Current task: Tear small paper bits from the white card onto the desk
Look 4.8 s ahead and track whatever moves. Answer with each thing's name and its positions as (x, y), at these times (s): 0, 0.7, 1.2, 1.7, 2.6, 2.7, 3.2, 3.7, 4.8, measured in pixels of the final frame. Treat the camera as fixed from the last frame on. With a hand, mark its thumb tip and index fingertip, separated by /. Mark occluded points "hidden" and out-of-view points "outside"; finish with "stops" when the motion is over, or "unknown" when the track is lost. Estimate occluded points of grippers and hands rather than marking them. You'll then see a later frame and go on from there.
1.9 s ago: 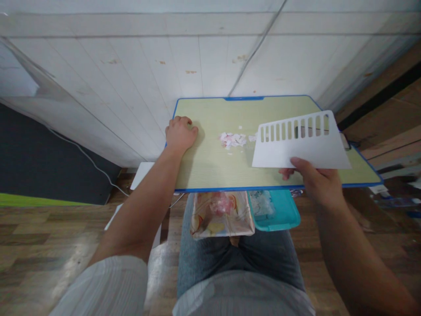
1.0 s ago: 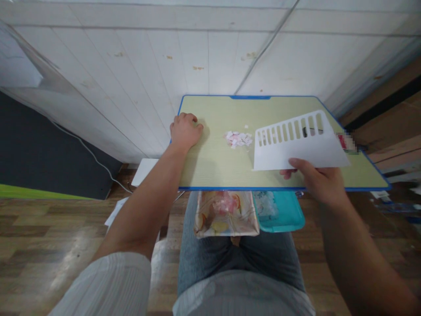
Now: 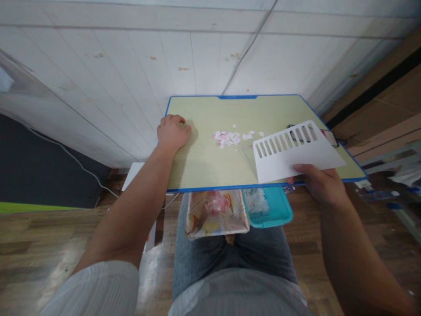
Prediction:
white slotted card: (295, 154) (297, 154) (322, 131) (302, 139) (313, 136) (308, 137) (294, 127) (301, 136) (302, 139)
right hand: (289, 163)/(294, 169) (296, 162)/(300, 159) (308, 146)/(320, 142) (290, 148)/(295, 156) (295, 145)/(301, 147) (291, 148)/(295, 150) (280, 138)/(280, 146) (287, 147)/(290, 153) (290, 151)/(293, 156)

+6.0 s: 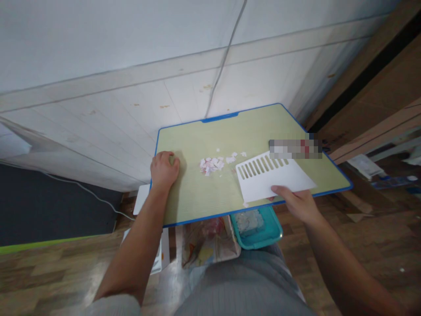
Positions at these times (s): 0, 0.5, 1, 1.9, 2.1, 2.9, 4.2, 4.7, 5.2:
white slotted card: (271, 175) (271, 177) (274, 164) (279, 142) (277, 142) (289, 166) (282, 166) (272, 163) (274, 170)
left hand: (174, 159)/(174, 155) (176, 158)/(175, 155) (177, 157)/(176, 153) (176, 149)/(176, 143) (178, 148)/(176, 143) (179, 148)/(180, 144) stops
right hand: (268, 185)/(274, 194) (270, 187)/(275, 185) unknown

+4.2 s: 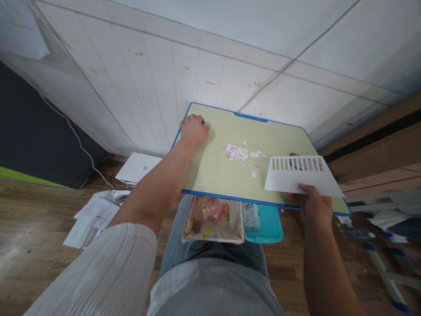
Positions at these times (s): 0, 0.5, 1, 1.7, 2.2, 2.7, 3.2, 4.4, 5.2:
white slotted card: (301, 174) (291, 170) (291, 176) (300, 172) (299, 177) (320, 183) (313, 181) hidden (285, 176)
right hand: (297, 182)/(304, 179) (289, 178)/(292, 175) (294, 183)/(298, 170) (303, 181)/(308, 175) (290, 187)/(293, 187) (311, 194)/(320, 191) (310, 191)/(317, 198) unknown

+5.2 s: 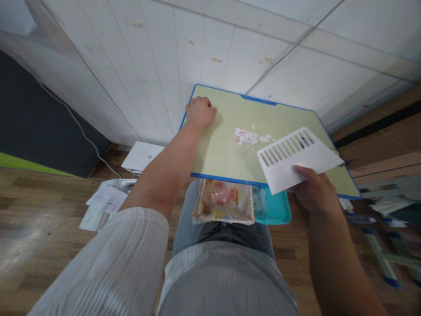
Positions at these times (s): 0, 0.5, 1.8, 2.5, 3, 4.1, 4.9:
white slotted card: (296, 159) (298, 162) (287, 157) (283, 163) (276, 172) (296, 139) (292, 138)
left hand: (211, 111)/(211, 105) (211, 111)/(211, 105) (211, 111)/(210, 110) (210, 121)/(209, 116) (209, 124)/(209, 118) (206, 137)/(202, 127) (208, 133)/(202, 124)
right hand: (288, 168)/(287, 162) (272, 171)/(277, 176) (271, 168)/(271, 176) (272, 173)/(267, 193) (267, 184)/(264, 201) (281, 143)/(281, 149) (278, 145)/(278, 153)

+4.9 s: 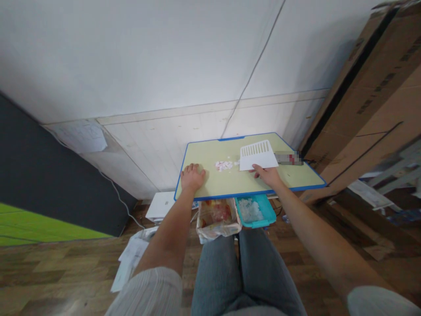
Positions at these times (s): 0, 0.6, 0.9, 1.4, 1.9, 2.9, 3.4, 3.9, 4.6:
white slotted card: (257, 156) (251, 166) (247, 172) (248, 172) (278, 165) (251, 175) (256, 174) (263, 165) (262, 166)
right hand: (250, 164)/(254, 170) (243, 174)/(248, 181) (241, 181)/(247, 187) (242, 182)/(248, 188) (266, 170)/(270, 171) (244, 184)/(246, 189) (249, 182)/(251, 186) (253, 171)/(255, 176) (252, 173)/(255, 179)

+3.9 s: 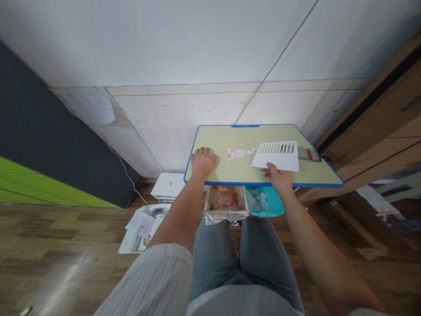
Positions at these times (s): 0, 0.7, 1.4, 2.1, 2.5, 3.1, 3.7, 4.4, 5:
white slotted card: (277, 155) (276, 157) (287, 157) (263, 163) (273, 156) (261, 162) (262, 162) (264, 159) (256, 147)
left hand: (214, 155)/(210, 150) (214, 155)/(210, 150) (214, 155)/(209, 150) (214, 155)/(209, 151) (214, 155)/(209, 150) (214, 155)/(211, 151) (215, 155)/(211, 151) (213, 156)/(209, 154) (210, 139)/(212, 137)
right hand: (266, 161)/(266, 166) (264, 163)/(265, 169) (277, 164)/(278, 167) (264, 168)/(265, 166) (263, 165)/(268, 166) (256, 171)/(260, 172) (254, 170)/(259, 171) (254, 167)/(257, 166) (246, 154)/(248, 161)

